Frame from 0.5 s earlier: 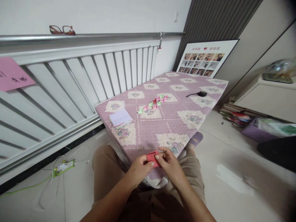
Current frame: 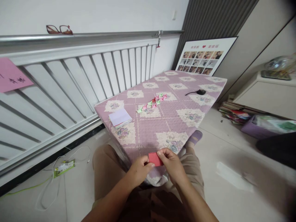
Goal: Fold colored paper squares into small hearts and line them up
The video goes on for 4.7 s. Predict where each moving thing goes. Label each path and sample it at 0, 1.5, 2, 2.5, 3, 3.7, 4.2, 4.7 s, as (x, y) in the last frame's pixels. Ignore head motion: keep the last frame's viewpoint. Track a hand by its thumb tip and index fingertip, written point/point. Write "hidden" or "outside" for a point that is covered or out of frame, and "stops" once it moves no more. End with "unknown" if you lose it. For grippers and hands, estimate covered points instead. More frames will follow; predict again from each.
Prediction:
red folded paper heart: (155, 159) (152, 155) stops
left hand: (152, 165)/(154, 164) (148, 154)/(148, 153) (148, 154)/(149, 154) (148, 156)/(148, 158) (147, 161)/(152, 157) (146, 162)/(150, 158) (149, 156)/(148, 152) (148, 156)/(149, 151)
right hand: (157, 151)/(158, 155) (156, 153)/(154, 152) (157, 154)/(155, 155) (157, 158)/(155, 160) (158, 159)/(154, 158) (155, 159)/(153, 158) (155, 157)/(155, 149) (155, 156)/(155, 152)

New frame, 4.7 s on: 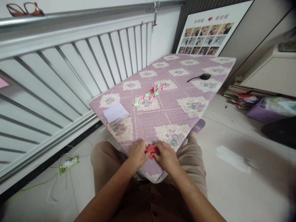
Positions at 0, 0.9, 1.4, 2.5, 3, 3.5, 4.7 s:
red folded paper heart: (151, 151) (151, 155) (150, 154) (151, 154) (149, 154) (148, 154) (147, 156)
left hand: (147, 152)/(147, 147) (147, 156)/(147, 157) (146, 157)/(145, 159) (147, 156)/(151, 154) (146, 155)/(149, 154) (147, 156)/(149, 153) (143, 151)/(147, 155)
right hand: (155, 152)/(154, 148) (153, 155)/(154, 157) (154, 156)/(156, 157) (155, 150)/(156, 153) (154, 160)/(150, 155) (152, 155)/(150, 154) (150, 155)/(146, 156)

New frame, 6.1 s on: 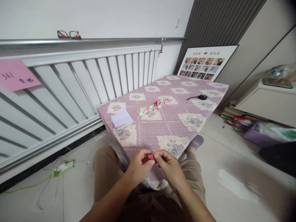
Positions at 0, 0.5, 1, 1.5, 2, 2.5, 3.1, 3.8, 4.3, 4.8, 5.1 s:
left hand: (152, 161)/(152, 155) (150, 164)/(151, 168) (151, 162)/(153, 165) (153, 162)/(154, 166) (151, 162)/(154, 166) (149, 159)/(151, 167) (148, 161)/(150, 162) (149, 160)/(149, 164) (149, 161)/(150, 163) (148, 161)/(148, 160) (148, 162)/(146, 160)
right hand: (154, 153)/(154, 157) (152, 154)/(153, 159) (154, 158)/(152, 153) (154, 160)/(155, 161) (156, 164)/(152, 167) (156, 164)/(150, 165) (152, 161)/(154, 164) (153, 159)/(155, 162) (153, 162)/(149, 158) (153, 161)/(150, 157) (153, 161)/(150, 161)

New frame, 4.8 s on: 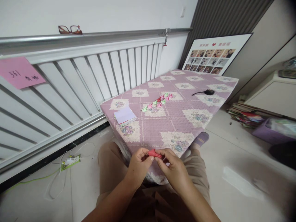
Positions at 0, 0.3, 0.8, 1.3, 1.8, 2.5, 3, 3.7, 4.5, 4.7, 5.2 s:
red folded paper heart: (154, 154) (154, 155) (156, 156) (156, 157) (156, 156) (156, 157) (156, 157) (156, 158) (158, 152) (159, 151) (158, 148)
left hand: (152, 157)/(152, 156) (152, 157)/(150, 156) (152, 155)/(156, 157) (154, 157)/(157, 158) (152, 155)/(154, 157) (152, 152)/(156, 151) (153, 153)/(156, 154) (152, 156)/(154, 157) (151, 150)/(152, 150) (151, 149)/(153, 149) (149, 147)/(150, 148)
right hand: (157, 157)/(154, 152) (158, 156)/(154, 156) (160, 157)/(157, 159) (159, 158)/(161, 163) (160, 156)/(159, 160) (160, 154)/(162, 160) (160, 153)/(162, 161) (159, 156)/(158, 159) (164, 151)/(163, 154) (165, 149)/(165, 154) (168, 150)/(167, 150)

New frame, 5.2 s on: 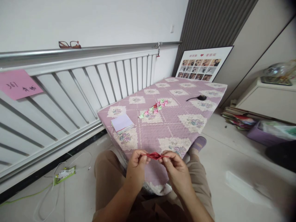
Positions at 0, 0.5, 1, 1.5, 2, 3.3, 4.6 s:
red folded paper heart: (154, 156) (154, 159) (153, 161) (150, 161) (153, 159) (155, 122) (153, 115)
left hand: (145, 155)/(147, 156) (147, 159)/(148, 158) (147, 165)/(151, 162) (148, 164)/(151, 161) (148, 165)/(151, 160) (151, 126)/(152, 126) (150, 118)/(149, 116)
right hand: (163, 157)/(163, 157) (159, 158)/(160, 160) (161, 161)/(158, 157) (155, 161)/(152, 161) (159, 161)/(155, 159) (170, 127)/(169, 129) (169, 116)/(168, 118)

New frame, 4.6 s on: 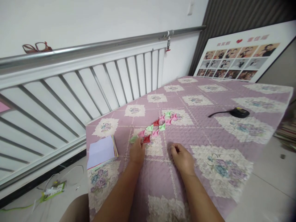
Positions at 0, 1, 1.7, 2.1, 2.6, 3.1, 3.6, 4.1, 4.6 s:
lavender paper square: (101, 152) (101, 152) (101, 152) (102, 148) (98, 147) (110, 186) outside outside outside
right hand: (173, 146)/(172, 147) (157, 191)/(162, 176) unknown

